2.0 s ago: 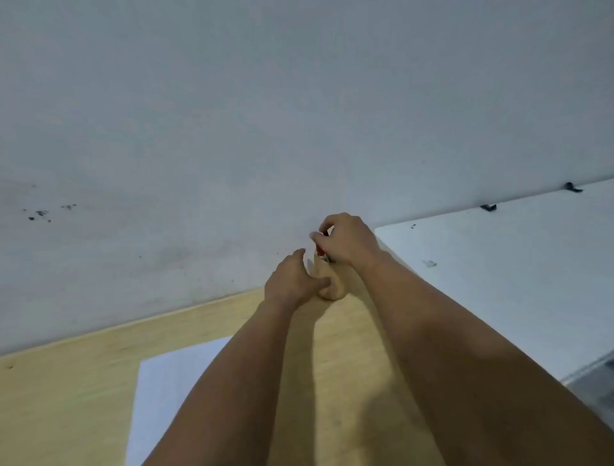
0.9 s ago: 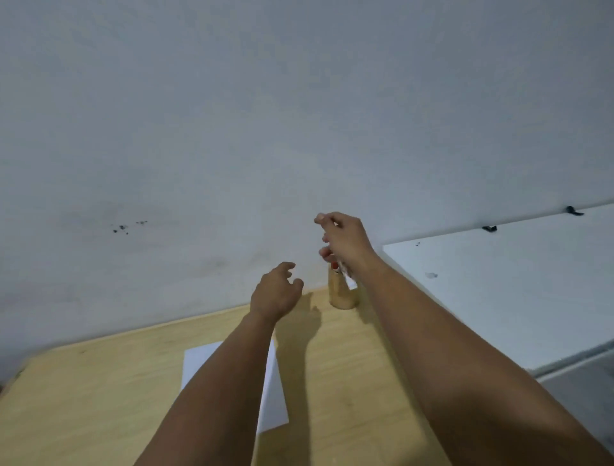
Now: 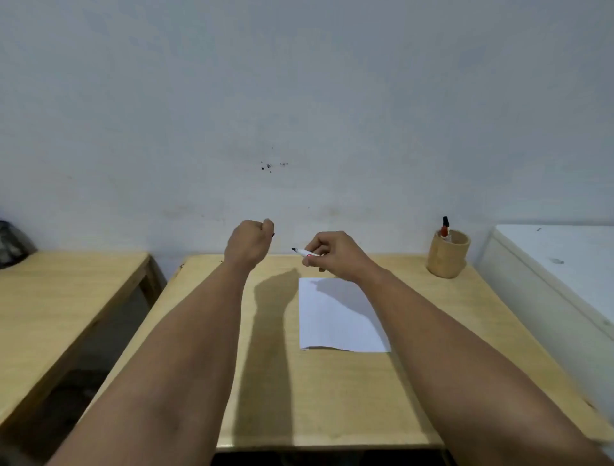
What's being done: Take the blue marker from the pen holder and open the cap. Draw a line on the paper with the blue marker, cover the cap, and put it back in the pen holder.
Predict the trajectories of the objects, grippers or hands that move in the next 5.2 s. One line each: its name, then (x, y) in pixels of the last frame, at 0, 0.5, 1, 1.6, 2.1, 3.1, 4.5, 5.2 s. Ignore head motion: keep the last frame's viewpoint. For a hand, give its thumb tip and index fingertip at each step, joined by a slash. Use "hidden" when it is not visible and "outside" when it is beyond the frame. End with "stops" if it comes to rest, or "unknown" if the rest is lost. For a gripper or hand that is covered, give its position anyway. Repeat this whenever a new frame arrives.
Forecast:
blue marker with white barrel: (315, 256) (351, 228) (334, 288) (337, 290) (328, 271) (322, 274) (311, 250) (360, 263)
blue marker cap: hidden hidden hidden (277, 281) (277, 281) (277, 281) (290, 228) (351, 247)
left hand: (265, 222)/(260, 243) (285, 274)/(274, 277) (290, 279)/(280, 280) (311, 338)/(303, 298) (310, 336)/(302, 297) (309, 335)/(287, 294) (287, 221)/(291, 221) (350, 245)/(351, 244)
right hand: (307, 261)/(310, 257) (341, 238)/(337, 226) (320, 286)/(321, 275) (322, 278)/(325, 268) (305, 261)/(309, 278) (305, 274)/(305, 285) (311, 254)/(309, 237) (357, 268)/(355, 260)

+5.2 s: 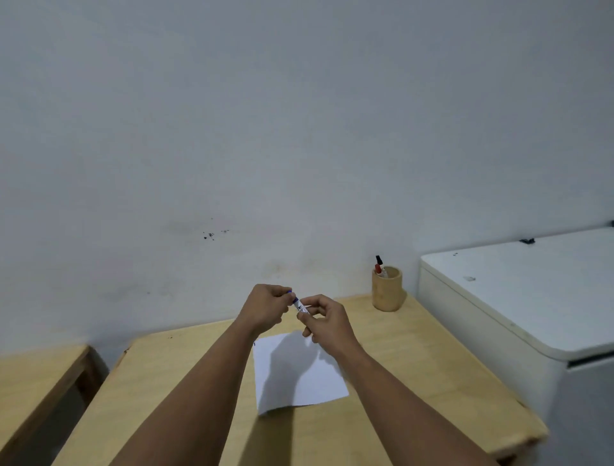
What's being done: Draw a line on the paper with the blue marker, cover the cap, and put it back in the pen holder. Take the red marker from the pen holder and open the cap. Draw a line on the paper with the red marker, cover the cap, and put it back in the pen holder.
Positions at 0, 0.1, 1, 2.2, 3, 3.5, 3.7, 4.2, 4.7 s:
blue marker with white barrel: (304, 311) (322, 296) (390, 268) stops
blue marker cap: (293, 297) (312, 284) (387, 256) stops
red marker with white barrel: (380, 275) (380, 275) (380, 275) (298, 308) (292, 292) (297, 305) (285, 319) (279, 328) (276, 328)
red marker cap: (378, 269) (378, 269) (378, 269) (273, 283) (249, 319) (236, 338) (231, 346) stops
left hand: (291, 296)/(293, 294) (310, 285)/(313, 280) (395, 290)/(384, 277) (272, 260)/(276, 292) (241, 337)/(227, 347) (257, 357)/(241, 345) (271, 383)/(250, 343) (270, 396)/(250, 356) (267, 407)/(244, 359)
right hand: (302, 317)/(299, 309) (322, 304)/(320, 295) (385, 258)/(388, 252) (278, 295)/(275, 296) (292, 299)/(281, 289) (282, 300)/(277, 305) (270, 310)/(266, 324) (262, 329)/(267, 341) (261, 332)/(263, 343)

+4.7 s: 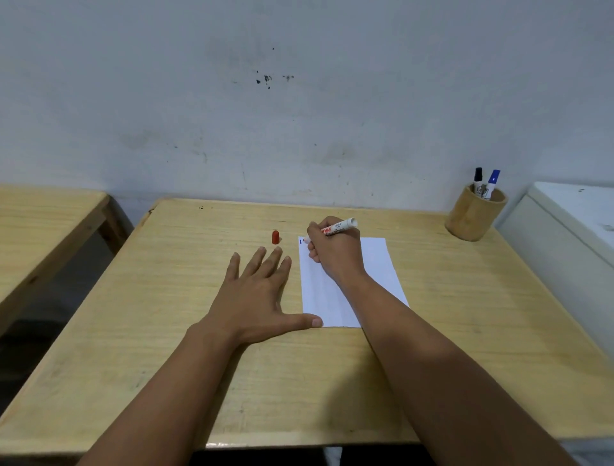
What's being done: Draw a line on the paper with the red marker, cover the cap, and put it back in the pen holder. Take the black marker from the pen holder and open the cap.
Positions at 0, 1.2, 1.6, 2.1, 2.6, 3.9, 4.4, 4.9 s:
red marker with white barrel: (334, 229) (353, 201) (355, 200) (353, 190) (372, 187) hidden (480, 188) (480, 188)
red marker cap: (275, 236) (269, 228) (293, 190) (328, 157) (359, 166) (500, 173) (486, 173) (486, 173)
black marker with white barrel: (478, 188) (478, 188) (478, 188) (478, 188) (478, 188) hidden (524, 137) (436, 191)
black marker cap: (479, 174) (479, 174) (479, 174) (479, 174) (479, 174) (479, 174) (550, 106) (415, 147)
left hand: (319, 318)/(289, 254) (275, 231)/(275, 226) (288, 183)/(290, 184) (322, 149)/(325, 151) (356, 156)/(358, 162) (491, 222)/(468, 194) (486, 212)/(457, 183) (409, 123)/(387, 179)
right hand: (312, 228)/(315, 242) (315, 195)/(326, 212) (356, 187)/(341, 165) (349, 194)/(347, 178) (370, 189)/(367, 177) (485, 169)/(496, 156) (544, 109)/(545, 115) (420, 168)/(412, 164)

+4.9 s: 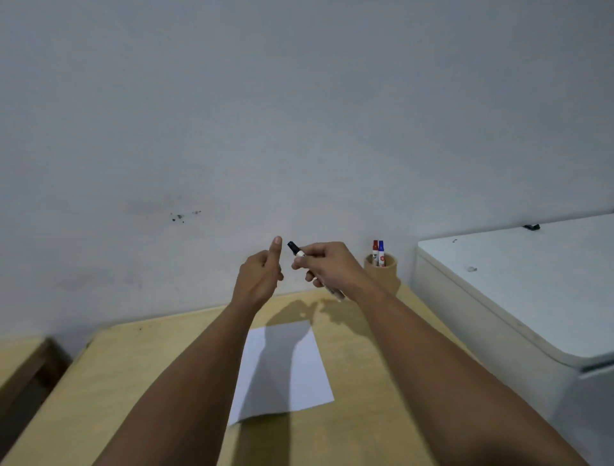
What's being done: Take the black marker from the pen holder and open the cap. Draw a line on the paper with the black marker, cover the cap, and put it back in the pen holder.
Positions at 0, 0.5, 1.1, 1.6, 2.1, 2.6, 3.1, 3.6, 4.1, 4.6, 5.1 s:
black marker with white barrel: (319, 276) (231, 329) (274, 299) (285, 276) (254, 313) (258, 321) (252, 323) (258, 319) (253, 311) (253, 314) (240, 312)
black marker cap: (294, 247) (205, 307) hidden hidden (207, 337) (207, 337) (207, 337) (207, 337) (207, 335) (200, 317) (217, 291)
left hand: (276, 235)/(279, 275) (201, 282)/(193, 315) (211, 315)/(200, 330) (213, 326)/(200, 331) (243, 393)/(225, 360) (235, 424)/(217, 357) (234, 426)/(215, 357) (234, 425)/(215, 355) (212, 333)/(214, 326) (197, 311)/(199, 310) (211, 283)/(215, 285)
right hand: (299, 262)/(295, 259) (205, 316)/(212, 320) (270, 300)/(268, 286) (268, 281)/(269, 279) (236, 307)/(237, 319) (242, 323)/(250, 338) (240, 328)/(244, 339) (245, 327)/(250, 338) (226, 301)/(237, 318) (258, 297)/(243, 292) (241, 315)/(239, 302)

